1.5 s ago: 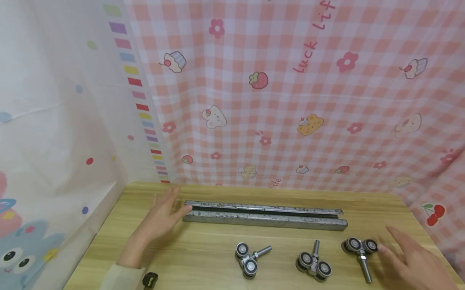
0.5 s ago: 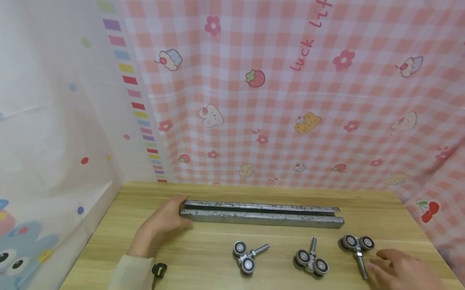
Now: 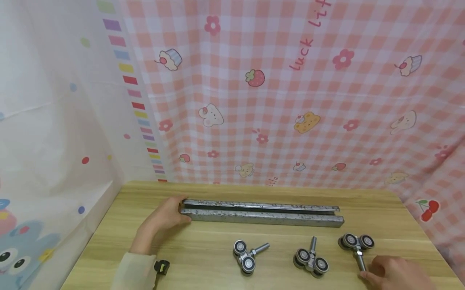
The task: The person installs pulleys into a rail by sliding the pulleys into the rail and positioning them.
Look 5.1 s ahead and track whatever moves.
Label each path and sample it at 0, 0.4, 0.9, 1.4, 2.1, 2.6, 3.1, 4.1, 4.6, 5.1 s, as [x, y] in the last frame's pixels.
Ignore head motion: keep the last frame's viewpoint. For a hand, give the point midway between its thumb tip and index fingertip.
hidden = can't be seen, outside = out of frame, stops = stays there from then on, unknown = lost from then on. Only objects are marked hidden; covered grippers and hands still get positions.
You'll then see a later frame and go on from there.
metal four-wheel pulley with bolt: [358, 249] [358, 248] [358, 249] [356, 245] [354, 239] [351, 235] [348, 233] [349, 233] [353, 233] [358, 232]

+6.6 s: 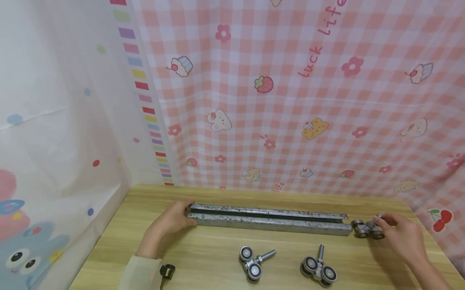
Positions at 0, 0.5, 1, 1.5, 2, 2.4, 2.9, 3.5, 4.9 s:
metal four-wheel pulley with bolt: [368, 228] [364, 227] [362, 226] [359, 225] [356, 224] [354, 224] [348, 222] [341, 219] [331, 218]
right hand: [369, 214] [364, 213] [361, 212] [356, 211] [352, 212] [350, 211] [344, 211] [336, 210] [327, 208]

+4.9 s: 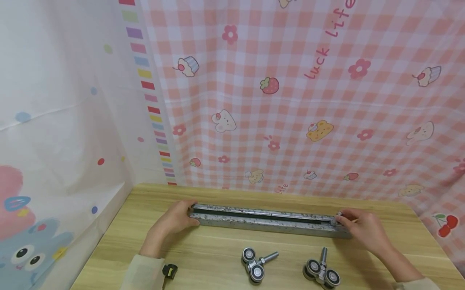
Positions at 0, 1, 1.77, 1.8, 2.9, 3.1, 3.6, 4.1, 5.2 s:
metal four-wheel pulley with bolt: [334, 221] [322, 219] [309, 217] [309, 217] [295, 216] [293, 215] [287, 216] [281, 215] [266, 213]
right hand: [330, 211] [317, 210] [305, 209] [304, 209] [291, 209] [289, 209] [283, 209] [277, 209] [263, 208]

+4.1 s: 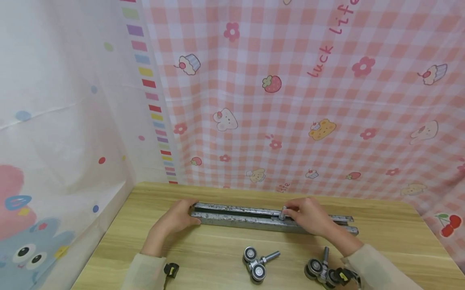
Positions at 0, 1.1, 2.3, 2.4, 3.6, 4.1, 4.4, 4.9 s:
metal four-wheel pulley with bolt: [283, 214] [268, 213] [254, 211] [253, 211] [241, 211] [235, 211] [232, 210] [227, 210]
right hand: [279, 209] [265, 207] [251, 206] [250, 205] [239, 205] [234, 205] [229, 203] [225, 203]

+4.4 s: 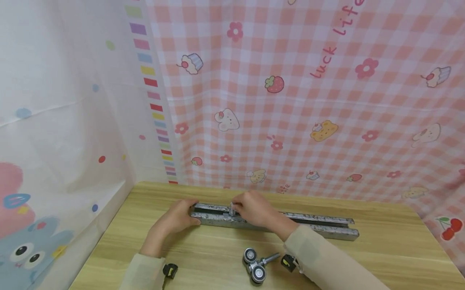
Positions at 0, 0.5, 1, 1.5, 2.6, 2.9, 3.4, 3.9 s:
metal four-wheel pulley with bolt: [232, 211] [227, 210] [221, 210] stops
right hand: [230, 203] [225, 203] [220, 204] [216, 204] [225, 202] [237, 202] [257, 215] [287, 224]

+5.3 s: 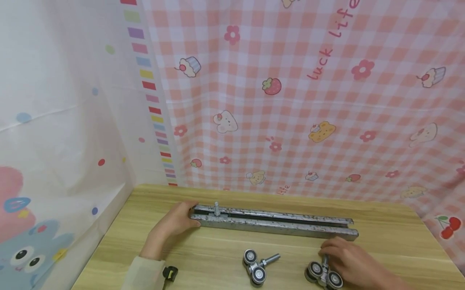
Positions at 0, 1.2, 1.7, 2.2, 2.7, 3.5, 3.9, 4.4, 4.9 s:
metal four-wheel pulley with bolt: [324, 273] [322, 272] [317, 272] [314, 273] [310, 274] [307, 275] [308, 274] [316, 272] [325, 268]
right hand: [318, 252] [327, 254] [324, 256] [320, 256] [313, 259] [308, 265] [308, 262] [317, 259] [325, 255]

